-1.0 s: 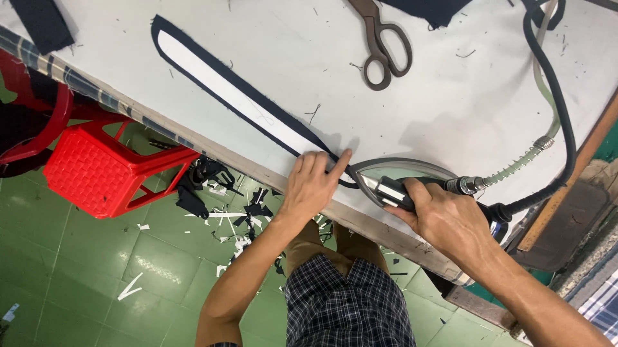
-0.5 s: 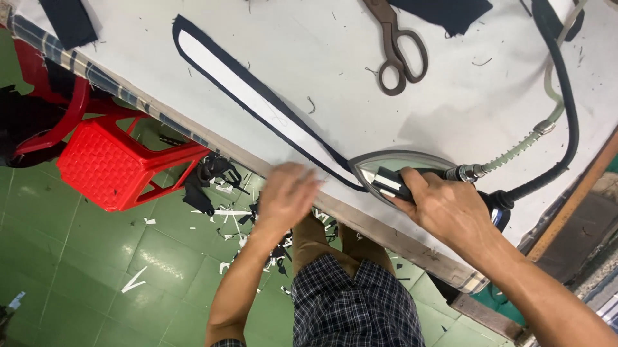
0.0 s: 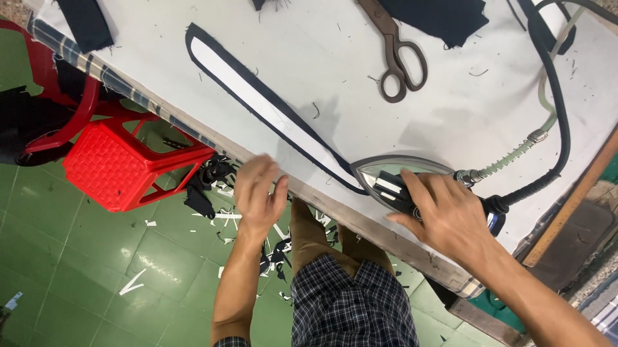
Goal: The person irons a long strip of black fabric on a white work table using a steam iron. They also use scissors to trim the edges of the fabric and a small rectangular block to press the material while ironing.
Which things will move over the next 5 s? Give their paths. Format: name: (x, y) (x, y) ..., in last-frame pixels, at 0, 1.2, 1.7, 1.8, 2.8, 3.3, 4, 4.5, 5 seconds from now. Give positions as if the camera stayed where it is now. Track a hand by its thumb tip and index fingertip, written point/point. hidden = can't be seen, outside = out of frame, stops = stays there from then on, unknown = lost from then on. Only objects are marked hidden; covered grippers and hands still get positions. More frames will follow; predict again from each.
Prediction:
steam iron: (417, 189) (395, 167) (395, 171) (395, 172) (397, 169) (376, 159) (375, 161) (367, 150) (359, 151)
left hand: (286, 179)/(279, 165) (333, 187)/(333, 156) (331, 154)/(328, 134) (341, 135)/(339, 114) (319, 180)/(320, 149) (310, 165)/(309, 149) (306, 163)/(304, 141) (308, 164)/(306, 140) (297, 141)/(295, 119)
right hand: (392, 214)/(404, 174) (378, 181)/(390, 160) (377, 184)/(388, 169) (376, 185)/(386, 167) (376, 187)/(386, 164) (360, 172)/(371, 154) (419, 203)/(399, 173) (345, 157)/(361, 127) (335, 161)/(352, 142)

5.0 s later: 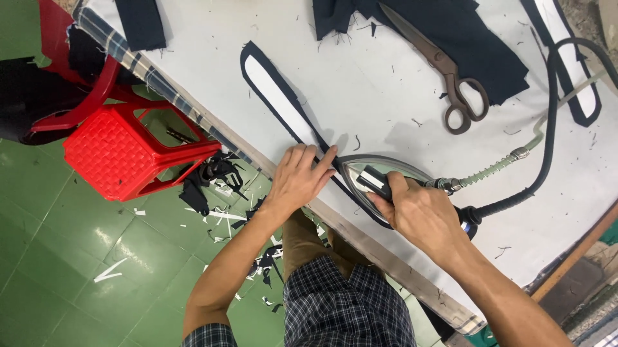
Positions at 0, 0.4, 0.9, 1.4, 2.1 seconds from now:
steam iron: (398, 193) (389, 179) stops
dark rectangular pressing block: outside outside outside outside (399, 87)
left hand: (333, 170)/(335, 149) (331, 181)/(328, 157) (259, 77)/(253, 52) (237, 11)/outside (381, 111)/(411, 96)
right hand: (376, 200)/(393, 183) (368, 181)/(390, 168) (362, 187)/(382, 171) (358, 189)/(375, 171) (356, 191)/(373, 172)

